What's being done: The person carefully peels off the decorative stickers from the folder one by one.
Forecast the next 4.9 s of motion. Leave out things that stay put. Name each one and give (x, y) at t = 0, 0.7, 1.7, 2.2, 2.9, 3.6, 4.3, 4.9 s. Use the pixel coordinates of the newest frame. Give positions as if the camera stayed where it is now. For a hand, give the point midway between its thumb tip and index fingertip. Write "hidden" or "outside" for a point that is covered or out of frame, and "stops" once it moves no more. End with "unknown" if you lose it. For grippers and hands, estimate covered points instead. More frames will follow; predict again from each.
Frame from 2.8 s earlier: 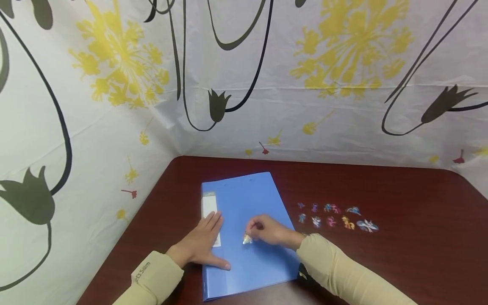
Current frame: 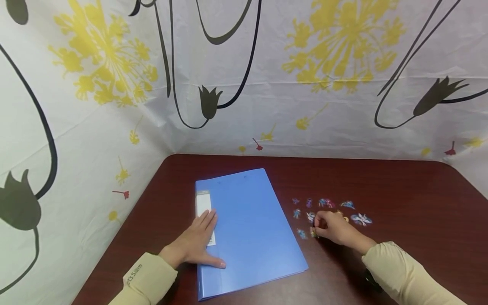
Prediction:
right hand: (320, 229) (320, 232) (290, 229) (279, 234) (276, 246) (276, 247) (277, 248) (276, 241)

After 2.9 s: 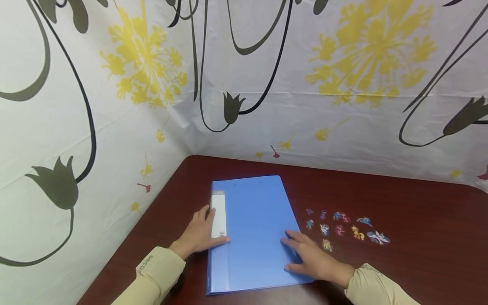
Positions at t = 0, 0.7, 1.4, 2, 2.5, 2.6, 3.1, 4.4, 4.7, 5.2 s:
blue folder: (255, 230) (256, 231) (253, 232) (253, 226) (248, 210) (246, 205) (243, 185) (253, 223) (258, 228) (253, 232)
left hand: (226, 223) (225, 210) (219, 208) (219, 199) (212, 182) (210, 179) (209, 171) (212, 227) (221, 231) (222, 231)
right hand: (288, 253) (288, 253) (289, 254) (288, 247) (295, 209) (299, 203) (314, 192) (313, 182) (294, 195) (278, 208)

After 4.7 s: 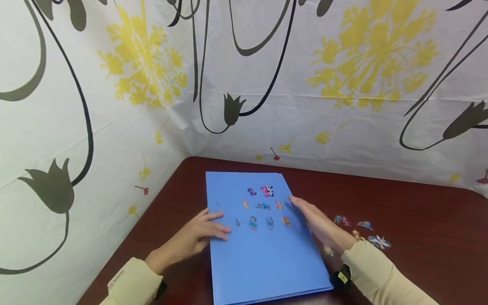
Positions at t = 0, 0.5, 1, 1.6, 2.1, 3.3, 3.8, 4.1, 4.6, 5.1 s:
blue folder: (259, 232) (254, 236) (251, 234) (252, 235) (251, 237) (247, 232) (256, 236) stops
left hand: (222, 235) (222, 235) (219, 228) (225, 234) (224, 235) (234, 257) (248, 278) (247, 286) stops
right hand: (296, 198) (279, 211) (275, 226) (276, 232) (276, 231) (276, 212) (274, 209) (273, 208) (278, 206) (299, 223)

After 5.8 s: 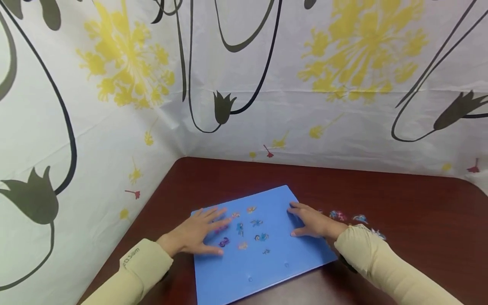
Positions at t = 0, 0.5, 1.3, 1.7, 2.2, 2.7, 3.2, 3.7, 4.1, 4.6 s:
left hand: (231, 237) (221, 245) (221, 263) (228, 273) (228, 271) (229, 268) (229, 267) (229, 255) (234, 240) unknown
right hand: (294, 221) (288, 215) (280, 197) (277, 194) (286, 200) (286, 210) (282, 205) (284, 203) unknown

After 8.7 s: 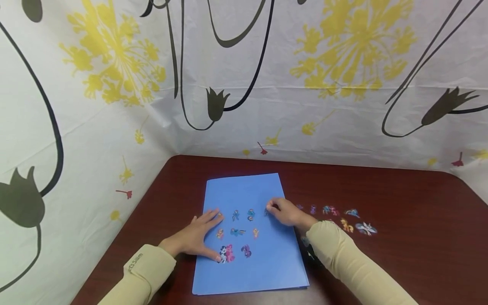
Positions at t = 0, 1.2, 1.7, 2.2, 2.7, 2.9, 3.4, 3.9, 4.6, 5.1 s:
tiny teal pony sticker: (268, 210) (320, 230) (337, 240) (335, 241) (335, 241) (334, 240) (334, 241) hidden hidden hidden
right hand: (273, 210) (324, 226) (341, 237) (339, 237) (339, 238) (339, 239) (330, 227) (267, 228) (260, 229) (259, 232)

